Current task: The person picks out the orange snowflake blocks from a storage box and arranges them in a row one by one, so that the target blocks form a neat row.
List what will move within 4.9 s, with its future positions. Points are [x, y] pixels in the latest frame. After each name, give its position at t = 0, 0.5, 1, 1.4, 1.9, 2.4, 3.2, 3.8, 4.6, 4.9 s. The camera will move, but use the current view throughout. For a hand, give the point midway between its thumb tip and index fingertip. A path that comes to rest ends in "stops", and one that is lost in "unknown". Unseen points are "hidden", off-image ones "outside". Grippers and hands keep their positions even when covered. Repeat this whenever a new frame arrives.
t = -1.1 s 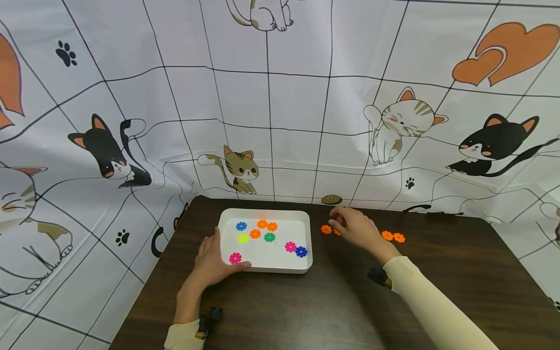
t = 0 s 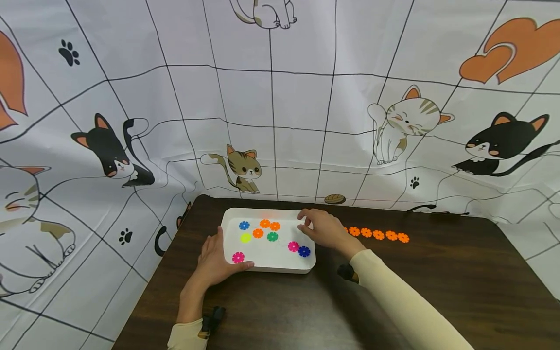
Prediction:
orange snowflake block: [275, 226] [275, 226] [275, 226] [275, 226] [275, 226] [274, 225] [275, 229] [274, 229] [294, 225] [304, 224]
right hand: [295, 224] [286, 224] [279, 225] [274, 225] [273, 224] [271, 224] [273, 227] [272, 225] [290, 221] [300, 220]

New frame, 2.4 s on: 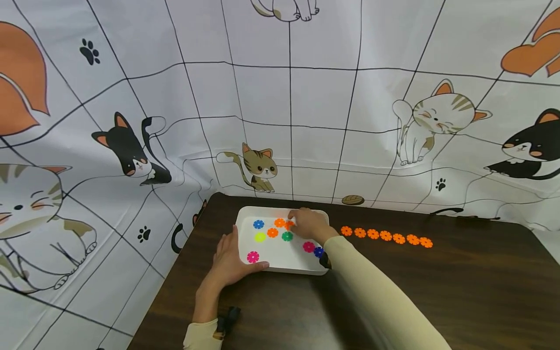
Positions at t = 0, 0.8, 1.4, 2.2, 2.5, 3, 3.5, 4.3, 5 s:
orange snowflake block: [290, 226] [290, 229] [290, 229] [310, 226] [320, 226] [336, 225] [364, 226] [414, 230] [438, 238]
right hand: [286, 224] [288, 227] [288, 225] [306, 222] [316, 221] [333, 221] [361, 223] [408, 225] [435, 234]

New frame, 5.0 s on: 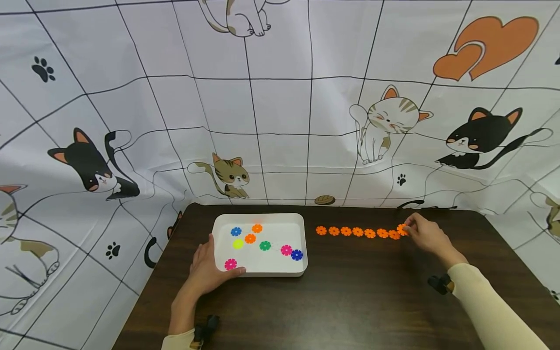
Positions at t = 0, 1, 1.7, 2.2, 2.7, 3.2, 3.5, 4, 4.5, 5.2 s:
right hand: [401, 227] [407, 231] [411, 233] [404, 231] [383, 230] [363, 229] [353, 228] [330, 227] [310, 228] [281, 233]

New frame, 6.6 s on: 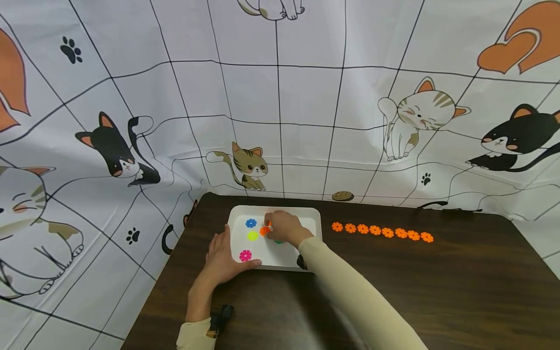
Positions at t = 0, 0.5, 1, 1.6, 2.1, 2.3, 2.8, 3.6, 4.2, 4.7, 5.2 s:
orange snowflake block: [265, 230] [265, 231] [265, 231] [264, 227] [272, 225] [274, 224] [288, 224] [316, 221] [340, 225] [367, 227] [393, 230]
right hand: [264, 231] [262, 231] [263, 228] [261, 225] [268, 224] [271, 224] [284, 222] [311, 218] [335, 221] [362, 223] [389, 226]

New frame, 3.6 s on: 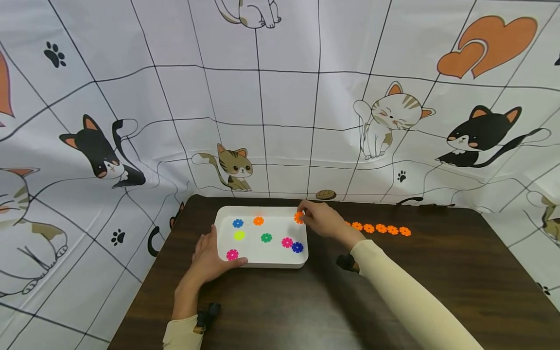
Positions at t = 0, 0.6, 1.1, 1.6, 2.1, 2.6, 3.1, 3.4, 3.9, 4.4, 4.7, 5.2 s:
orange snowflake block: [299, 218] [322, 221] [347, 222] [372, 224] [391, 226] [408, 228] [418, 231] stops
right hand: [296, 216] [319, 218] [344, 220] [369, 221] [387, 222] [406, 226] [419, 228] [420, 229] [419, 228] [399, 221] [380, 215] [358, 213]

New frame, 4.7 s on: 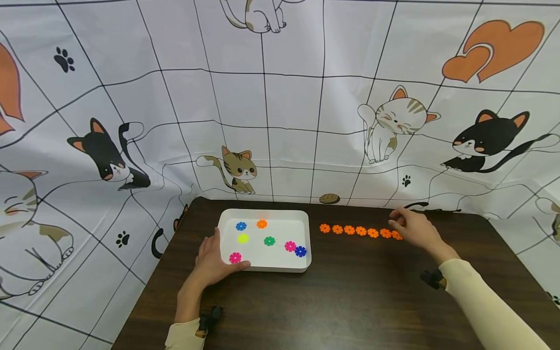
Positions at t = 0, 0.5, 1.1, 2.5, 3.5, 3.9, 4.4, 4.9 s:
right hand: [385, 220] [361, 218] [345, 218] [291, 224] [265, 228] [260, 227] stops

